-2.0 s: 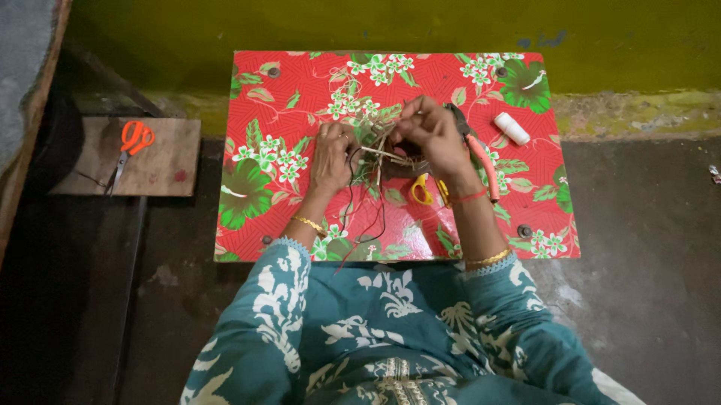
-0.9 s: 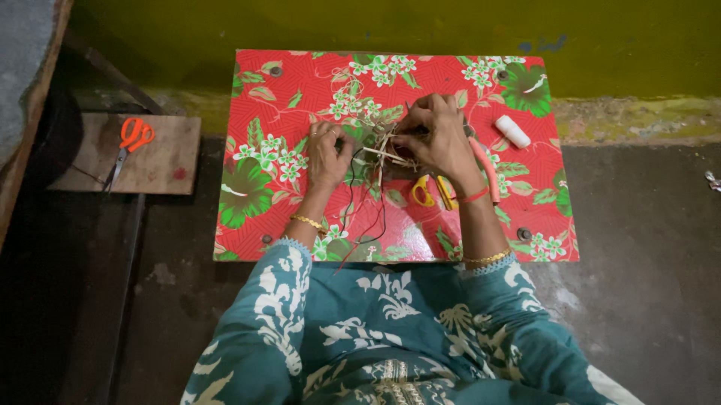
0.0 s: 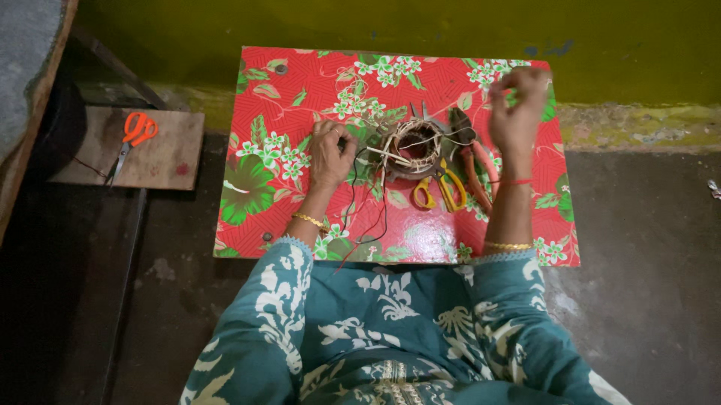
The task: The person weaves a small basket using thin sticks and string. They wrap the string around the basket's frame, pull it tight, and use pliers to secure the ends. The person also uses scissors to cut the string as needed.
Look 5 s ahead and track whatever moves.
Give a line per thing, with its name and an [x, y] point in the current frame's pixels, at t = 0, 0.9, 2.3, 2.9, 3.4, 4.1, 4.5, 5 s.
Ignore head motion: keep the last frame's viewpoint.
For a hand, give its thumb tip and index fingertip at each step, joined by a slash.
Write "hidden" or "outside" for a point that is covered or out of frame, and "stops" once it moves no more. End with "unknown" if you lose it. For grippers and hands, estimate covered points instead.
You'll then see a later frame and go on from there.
white string: [473, 110] [401, 125] [460, 106] [402, 126] [447, 115] [456, 105] [403, 122] [404, 124]
right hand: [495, 87]/[499, 90] [403, 138]/[405, 126] [498, 88]/[503, 85] [405, 141]/[410, 132] [446, 126]/[458, 100] [478, 93]/[488, 92] [411, 140]/[414, 129] [406, 140]/[410, 130]

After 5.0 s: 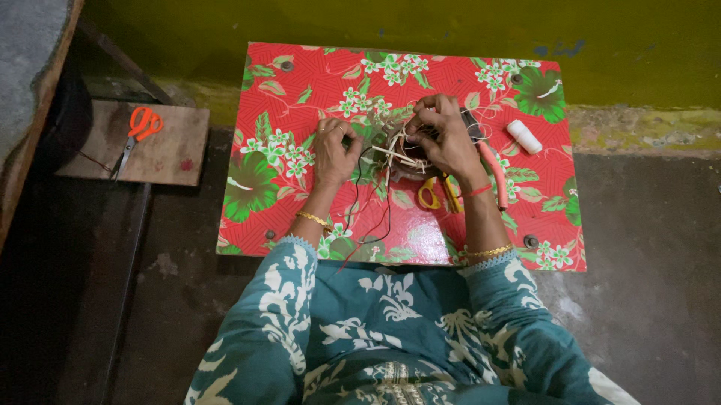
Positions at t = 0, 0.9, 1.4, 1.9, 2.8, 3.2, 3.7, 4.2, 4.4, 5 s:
white string: [410, 124] [465, 112] [467, 118] [474, 117] [460, 111] [463, 109] [462, 109] [461, 108] stops
left hand: [360, 137]/[350, 138] [359, 135]/[349, 136] [364, 133]/[352, 135] [374, 138]/[367, 128] [384, 144]/[386, 135] [383, 146]/[387, 134] [383, 145]/[385, 138] [386, 144]/[387, 136] [389, 141]/[387, 132] [393, 135]/[390, 137]
right hand: [411, 140]/[415, 131] [458, 116]/[465, 101] [416, 142]/[415, 141] [418, 143]/[413, 140] [458, 111]/[450, 113] [456, 110]/[450, 113] stops

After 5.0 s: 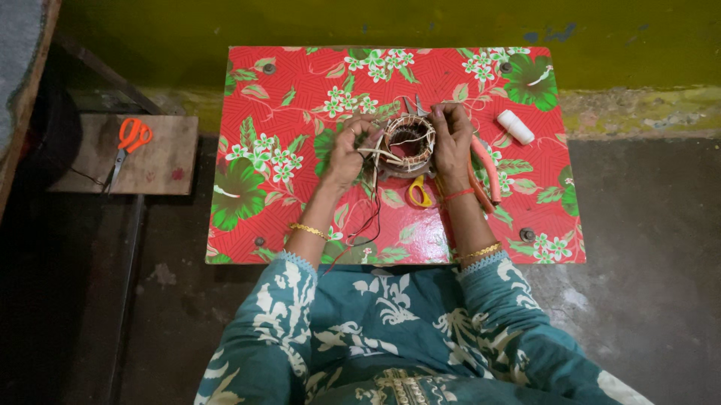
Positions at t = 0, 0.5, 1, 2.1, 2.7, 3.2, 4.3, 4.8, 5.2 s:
white string: [442, 106] [377, 124] [380, 134] [376, 128] [370, 126] [364, 115] [368, 93] [385, 94] [371, 87]
left hand: [380, 137]/[377, 139] [365, 122]/[362, 125] [379, 139]/[375, 139] [373, 130]/[368, 136] [369, 114]/[368, 122] [364, 95]/[357, 91] [343, 105]/[344, 90] [350, 102]/[354, 87] [276, 93]/[273, 73]
right hand: [436, 110]/[433, 111] [437, 109]/[433, 111] [437, 107]/[433, 111] [438, 109]/[434, 114] [437, 110]/[433, 114] [427, 107]/[431, 106] [406, 101]/[408, 90] [419, 85]/[416, 96] [489, 79]/[485, 86]

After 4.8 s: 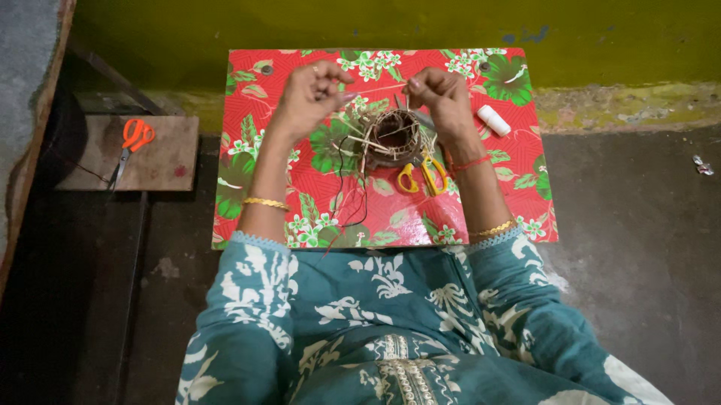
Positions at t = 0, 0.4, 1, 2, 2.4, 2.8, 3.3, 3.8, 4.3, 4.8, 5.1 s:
white string: [377, 89] [364, 84] [375, 106] [371, 108] [405, 81] [400, 84] [410, 85] [408, 92] [407, 112] [413, 111] [420, 118]
left hand: [344, 97]/[348, 82] [271, 90]/[268, 70] [356, 91]/[364, 69] [365, 104]/[375, 80] [337, 97]/[342, 74] [323, 97]/[321, 76] [367, 79]/[359, 46] [324, 118]/[318, 117] [332, 121]/[323, 121] stops
right hand: [410, 80]/[408, 91] [478, 75]/[475, 82] [394, 94]/[393, 105] [372, 112]/[369, 110] [483, 59]/[481, 74] [504, 54]/[508, 64] [464, 65]/[461, 70] [428, 95]/[426, 82] [419, 124]/[404, 113] [420, 116]/[414, 107] [423, 123]/[422, 124]

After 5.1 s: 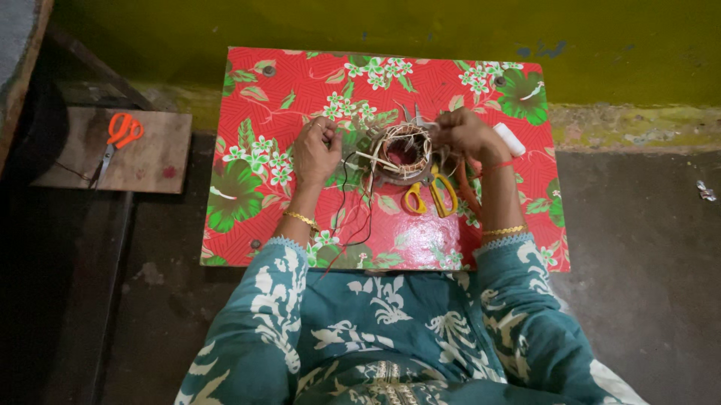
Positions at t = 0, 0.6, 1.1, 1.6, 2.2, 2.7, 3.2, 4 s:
white string: [430, 130] [432, 77] [444, 124] [430, 129] [424, 97] [433, 75] [400, 84] hidden
left hand: [340, 132]/[332, 130] [340, 134]/[332, 130] [341, 132]/[333, 129] [340, 133]/[332, 129] [340, 133]/[333, 129] [342, 133]/[333, 131] [363, 137]/[340, 132] [360, 133]/[342, 138]
right hand: [433, 136]/[432, 136] [448, 52]/[448, 52] [445, 105]/[440, 92] [431, 140]/[416, 131] [429, 81]/[420, 85] [434, 58]/[435, 64] [381, 46]/[394, 68] unknown

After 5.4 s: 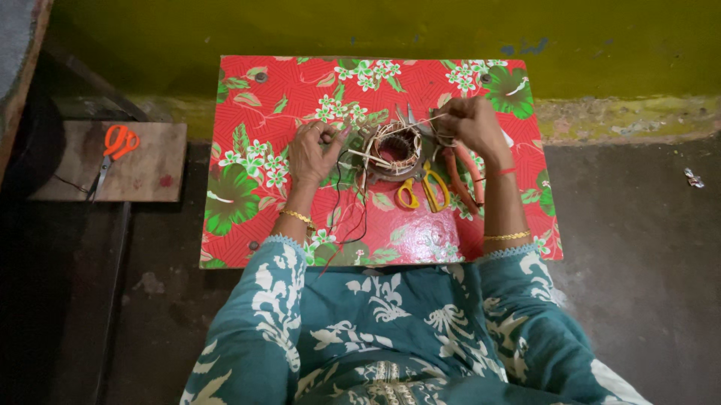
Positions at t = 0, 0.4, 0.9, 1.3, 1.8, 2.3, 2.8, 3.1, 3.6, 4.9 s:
white string: [428, 119] [421, 99] [361, 124] [322, 90] [293, 106] [356, 119] [333, 105] [325, 100] [321, 103] [338, 113]
left hand: [346, 132]/[331, 138] [339, 127]/[333, 133] [392, 114]/[389, 75] [314, 75]/[321, 74] [277, 66]/[289, 71] [373, 129]/[362, 110] [371, 131]/[362, 129] [367, 130]/[363, 127] [355, 140]/[361, 142] [336, 114]/[318, 101]
right hand: [439, 121]/[435, 121] [433, 87]/[432, 84] [356, 100]/[352, 95] [437, 90]/[442, 79] [429, 126]/[430, 123] [425, 128]/[427, 124] [425, 128]/[428, 123] [424, 128]/[427, 123] [423, 128]/[427, 123] [392, 147]/[394, 139]

